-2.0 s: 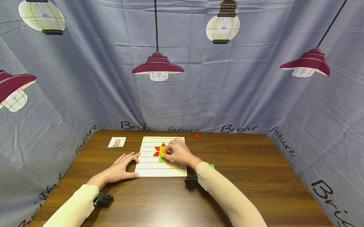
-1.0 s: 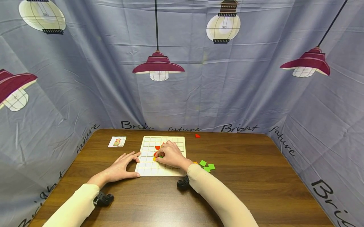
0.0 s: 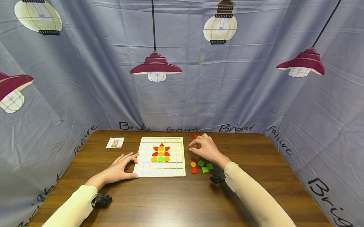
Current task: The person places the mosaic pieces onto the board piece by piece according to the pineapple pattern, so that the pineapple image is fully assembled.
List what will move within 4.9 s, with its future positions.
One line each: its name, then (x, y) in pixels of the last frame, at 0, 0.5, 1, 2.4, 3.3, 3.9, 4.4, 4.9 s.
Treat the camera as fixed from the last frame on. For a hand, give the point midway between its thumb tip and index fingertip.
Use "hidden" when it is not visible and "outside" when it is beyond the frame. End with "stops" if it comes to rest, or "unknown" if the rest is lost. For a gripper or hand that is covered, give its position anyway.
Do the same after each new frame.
yellow round mosaic piece: (193, 165) (193, 165) (194, 164) (187, 160) (161, 165) stops
right hand: (193, 149) (200, 156) (197, 165) (191, 161) (164, 166) (164, 166) (164, 165) (186, 154)

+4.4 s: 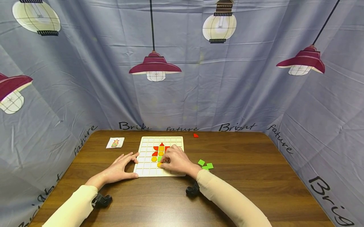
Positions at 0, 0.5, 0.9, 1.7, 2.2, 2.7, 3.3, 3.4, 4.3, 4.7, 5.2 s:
green square mosaic piece: (201, 162) (201, 162) (201, 162) (201, 160) (201, 160) (200, 160) (188, 156) (184, 158) (167, 164) stops
right hand: (164, 165) (186, 153) (202, 155) (205, 161) (206, 161) (205, 162) (194, 158) (189, 159) (172, 165) (173, 165) (184, 157)

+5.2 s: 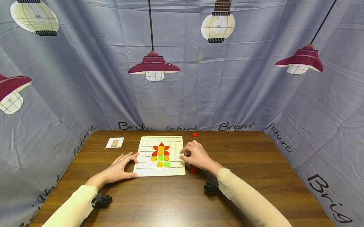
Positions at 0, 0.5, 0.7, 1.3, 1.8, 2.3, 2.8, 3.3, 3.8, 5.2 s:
green square mosaic piece: (210, 165) (210, 165) (210, 165) (210, 165) (210, 166) (212, 161) (184, 157) (158, 162) (153, 164) (153, 164)
right hand: (184, 157) (208, 159) (214, 165) (215, 166) (216, 167) (217, 163) (189, 159) (164, 163) (158, 165) (165, 158)

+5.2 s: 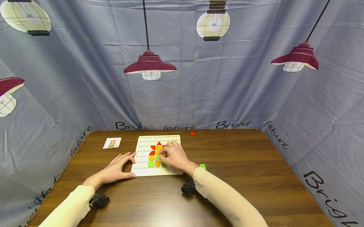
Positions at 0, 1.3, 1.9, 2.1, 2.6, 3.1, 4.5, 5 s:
red quarter-circle mosaic piece: (193, 134) (193, 134) (193, 134) (194, 135) (202, 143) (206, 149) (206, 152) (208, 154)
right hand: (163, 157) (197, 138) (197, 137) (199, 139) (208, 148) (212, 154) stops

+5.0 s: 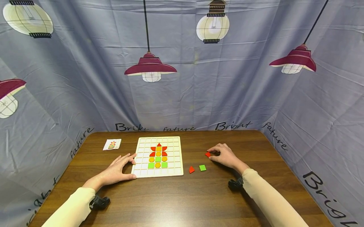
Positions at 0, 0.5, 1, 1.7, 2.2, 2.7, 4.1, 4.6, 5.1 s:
red quarter-circle mosaic piece: (208, 154) (208, 155) (207, 155) (179, 162) (166, 171) stops
right hand: (212, 155) (212, 156) (212, 156) (183, 163) (171, 172) (169, 172) (185, 159) (203, 159) (206, 168)

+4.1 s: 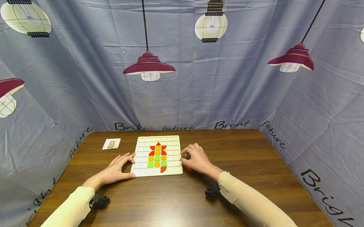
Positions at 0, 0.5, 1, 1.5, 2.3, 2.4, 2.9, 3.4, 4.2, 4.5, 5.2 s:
green square mosaic piece: (202, 166) (202, 166) (201, 166) (201, 166) (202, 167) (202, 166) (201, 166) (192, 161) (158, 170) stops
right hand: (184, 158) (202, 158) (205, 166) (206, 167) (207, 167) (207, 167) (207, 168) (197, 163) (164, 171) stops

